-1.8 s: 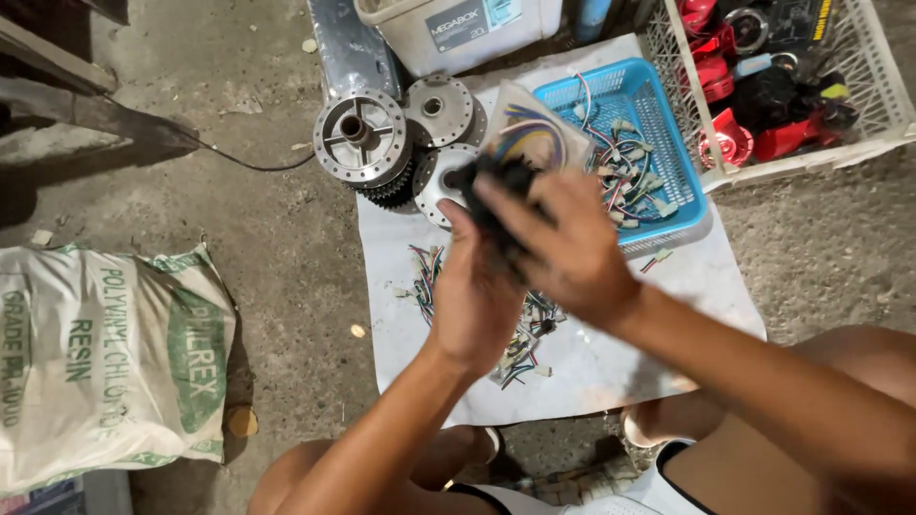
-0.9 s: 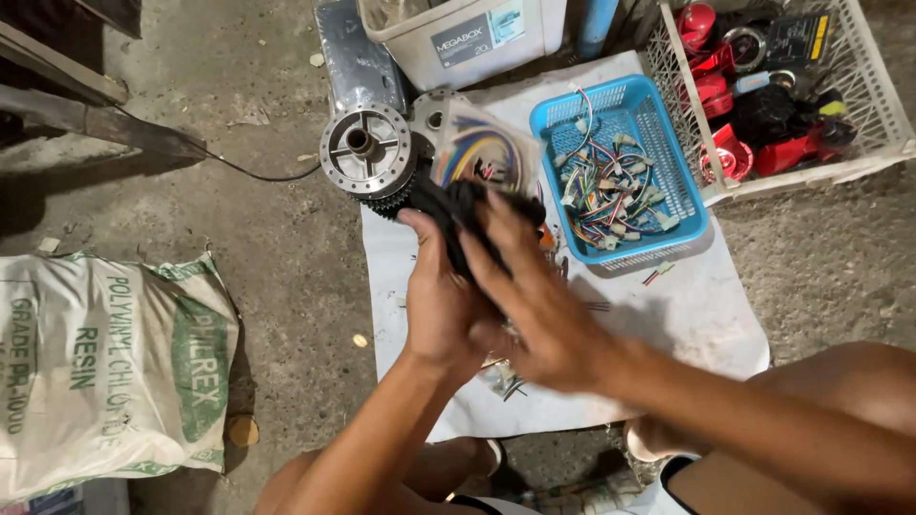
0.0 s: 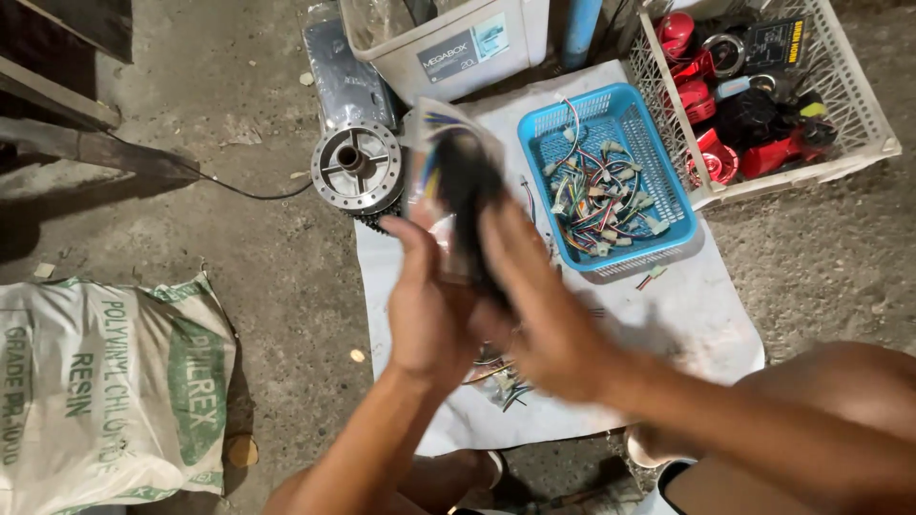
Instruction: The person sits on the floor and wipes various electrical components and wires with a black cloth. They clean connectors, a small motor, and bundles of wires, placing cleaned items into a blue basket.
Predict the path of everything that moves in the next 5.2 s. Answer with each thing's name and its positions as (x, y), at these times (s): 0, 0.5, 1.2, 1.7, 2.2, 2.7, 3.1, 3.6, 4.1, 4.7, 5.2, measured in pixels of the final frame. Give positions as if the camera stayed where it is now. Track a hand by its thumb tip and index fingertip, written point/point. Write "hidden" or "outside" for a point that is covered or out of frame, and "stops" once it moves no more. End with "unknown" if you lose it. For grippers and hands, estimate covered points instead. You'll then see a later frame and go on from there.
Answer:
black cloth: (469, 193) (521, 176) (431, 279) (486, 146) (503, 231) (508, 294) (532, 313) (601, 147) (524, 162) (455, 288) (475, 242)
clear plastic parts packet with orange label: (451, 179) (422, 173) (451, 182) (501, 224) (481, 232) (444, 233) (452, 219) (452, 224) (500, 257) (423, 224) (419, 231)
left hand: (387, 218)/(480, 187) (337, 201)/(405, 181) (344, 199)/(442, 137) (444, 218)/(498, 165) (390, 211)/(499, 158) (374, 190)/(460, 161) (418, 183)/(387, 149) (410, 180)/(423, 181) (421, 203)/(517, 157) (328, 178)/(410, 116) (337, 179)/(398, 111)
right hand: (475, 310)/(485, 217) (595, 200)/(559, 121) (475, 323)/(439, 276) (518, 210)/(503, 140) (488, 262)/(482, 177) (488, 283)/(466, 253) (479, 294)/(510, 291) (630, 125)/(623, 110) (505, 229)/(499, 164) (479, 324)/(465, 304) (513, 279)/(510, 273)

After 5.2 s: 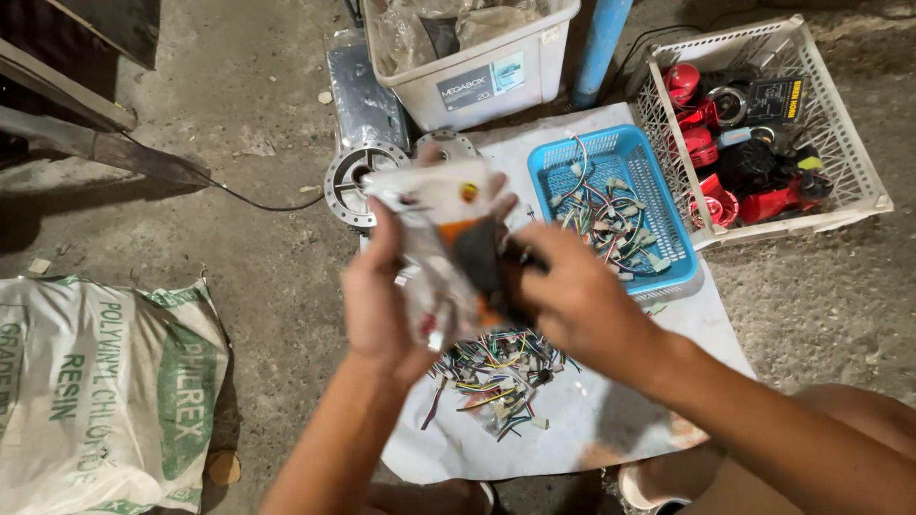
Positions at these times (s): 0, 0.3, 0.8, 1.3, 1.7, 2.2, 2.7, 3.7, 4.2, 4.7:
black cloth: (490, 265) (512, 258) (490, 301) (535, 243) (531, 252) (486, 330) (474, 352) (478, 350) (474, 357) (573, 343)
clear plastic parts packet with orange label: (441, 250) (449, 261) (431, 253) (480, 285) (505, 332) (486, 308) (470, 302) (463, 299) (407, 270) (484, 257)
left hand: (372, 197)/(430, 141) (377, 207)/(454, 185) (357, 199)/(431, 148) (417, 214)/(491, 172) (467, 240)/(531, 240) (402, 216)/(515, 217) (385, 209)/(491, 214) (404, 218)/(475, 220) (323, 201)/(380, 161) (436, 208)/(452, 192)
right hand: (524, 302)/(521, 296) (549, 281)/(540, 276) (543, 321)/(504, 313) (556, 266)/(521, 242) (546, 279)/(512, 252) (536, 341)/(472, 335) (504, 373)/(473, 358) (509, 361)/(482, 351) (511, 363)/(479, 359) (579, 203)/(546, 219)

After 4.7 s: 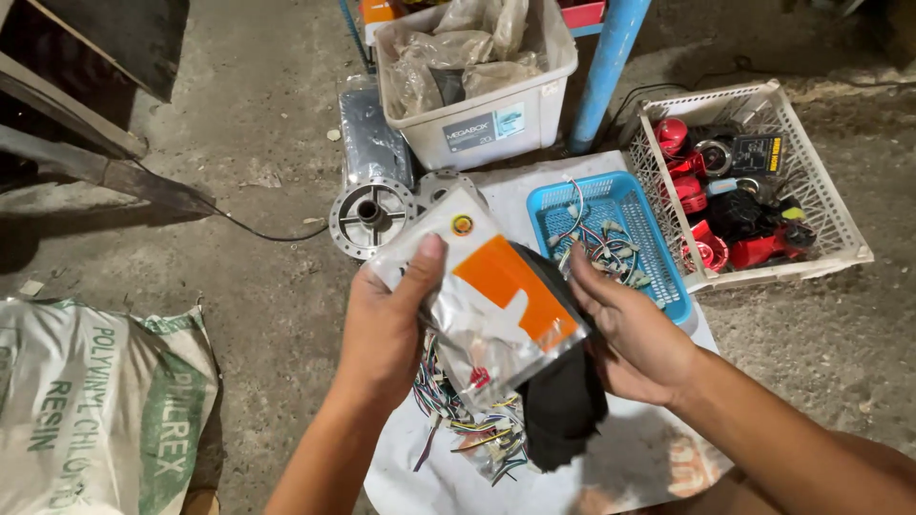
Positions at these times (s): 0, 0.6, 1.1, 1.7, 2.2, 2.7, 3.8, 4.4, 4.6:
black cloth: (561, 379) (548, 353) (520, 379) (557, 332) (598, 296) (566, 334) (642, 361) (620, 387) (604, 378)
clear plastic parts packet with orange label: (479, 293) (480, 317) (377, 262) (480, 331) (511, 288) (499, 342) (552, 262) (580, 251) (580, 251)
left hand: (436, 247)/(451, 233) (486, 297)/(500, 277) (332, 230)/(350, 247) (493, 307)/(493, 288) (514, 333)/(508, 326) (493, 380)/(486, 361) (574, 285)/(564, 275) (594, 242)/(571, 277) (530, 318)/(520, 296)
right hand: (566, 247)/(535, 261) (540, 339)/(531, 320) (509, 390)/(502, 379) (535, 331)/(534, 324) (595, 244)/(585, 239) (549, 340)/(533, 323) (626, 320)/(639, 307) (646, 404)/(635, 377) (630, 410)/(621, 388)

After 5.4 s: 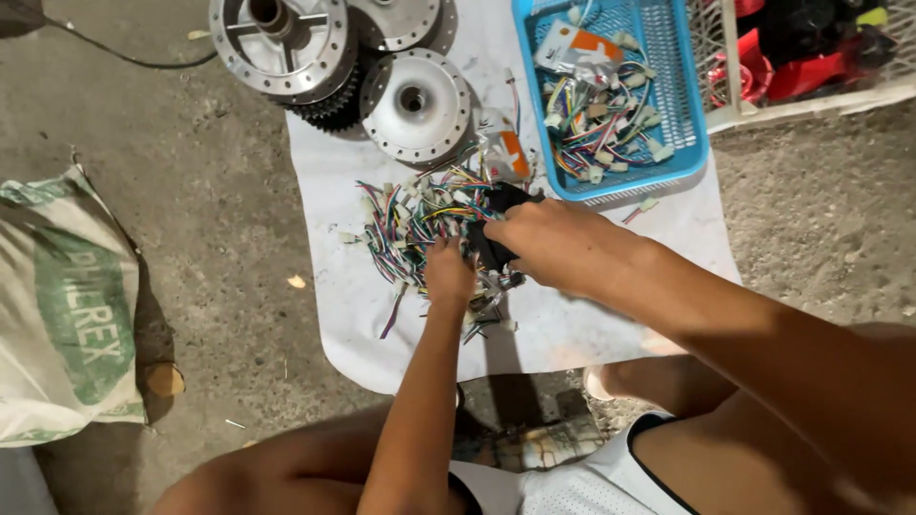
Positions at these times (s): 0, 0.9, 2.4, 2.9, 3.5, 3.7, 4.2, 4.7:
black cloth: (497, 229) (501, 227) (563, 221) (569, 209) (567, 259) (562, 259) (614, 165) (598, 201)
bundle of coloured wires with white connectors: hidden (453, 224) (581, 123) (381, 97) (495, 194) (509, 189) (610, 125) (608, 114)
left hand: (473, 257)/(461, 242) (458, 228)/(456, 226) (585, 161)/outside (369, 17)/outside (552, 159)/(535, 123) (554, 173)/(553, 149) (610, 194)/(577, 158) (584, 190)/(588, 169)
right hand: (525, 265)/(510, 244) (528, 249)/(518, 233) (547, 175)/(561, 172) (590, 113)/(588, 112) (547, 230)/(516, 172) (538, 241)/(510, 190) (639, 86)/(622, 53) (589, 156)/(595, 115)

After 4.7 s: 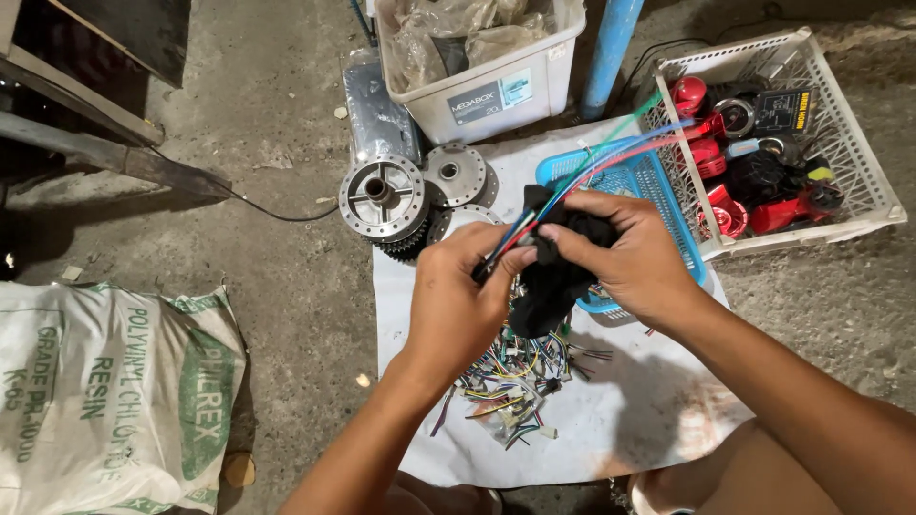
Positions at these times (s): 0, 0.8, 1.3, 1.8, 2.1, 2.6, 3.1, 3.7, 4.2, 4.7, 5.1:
black cloth: (555, 265) (585, 240) (619, 205) (545, 276) (560, 261) (620, 202) (551, 267) (553, 274) (552, 276) (556, 269) (560, 267)
left hand: (534, 251)/(536, 242) (545, 249)/(550, 255) (527, 253)/(532, 245) (530, 244)/(530, 236) (534, 241)/(537, 227) (522, 244)/(530, 224) (530, 229)/(533, 227) (541, 237)/(535, 224) (526, 235)/(528, 231) (527, 234)/(527, 244) (531, 228)/(537, 254)
right hand: (547, 241)/(549, 221) (594, 177)/(595, 174) (707, 126)/(681, 121) (543, 222)/(544, 214) (546, 218)/(558, 210) (724, 110)/(702, 116) (556, 217)/(552, 206) (554, 234)/(560, 217) (546, 245)/(561, 224) (540, 251)/(547, 219) (544, 230)/(552, 218)

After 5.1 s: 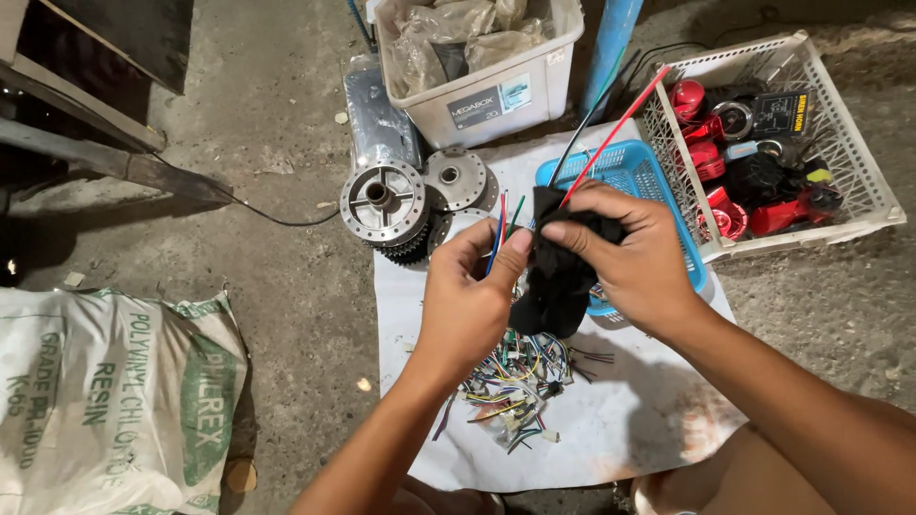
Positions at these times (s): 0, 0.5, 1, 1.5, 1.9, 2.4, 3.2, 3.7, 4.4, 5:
black cloth: (561, 269) (626, 201) (574, 250) (558, 272) (555, 282) (567, 274) (569, 282) (618, 240) (575, 262) (561, 283)
bundle of coloured wires with white connectors: (541, 215) (538, 216) (526, 203) (534, 216) (536, 224) (527, 213) (542, 219) (537, 220) (524, 211) (537, 215)
left hand: (532, 230)/(538, 255) (519, 239)/(525, 254) (509, 232)/(514, 238) (526, 232)/(529, 253) (527, 244)/(525, 255) (515, 236)/(510, 254) (530, 240)/(519, 258) (518, 243)/(504, 258) (520, 232)/(513, 250) (541, 245)/(527, 253)
right hand: (545, 233)/(552, 221) (678, 123)/(679, 118) (580, 216)/(576, 188) (545, 234)/(552, 212) (541, 247)/(550, 233) (571, 223)/(558, 225) (552, 236)/(553, 218) (642, 159)/(632, 152) (579, 217)/(577, 202) (559, 236)/(555, 222)

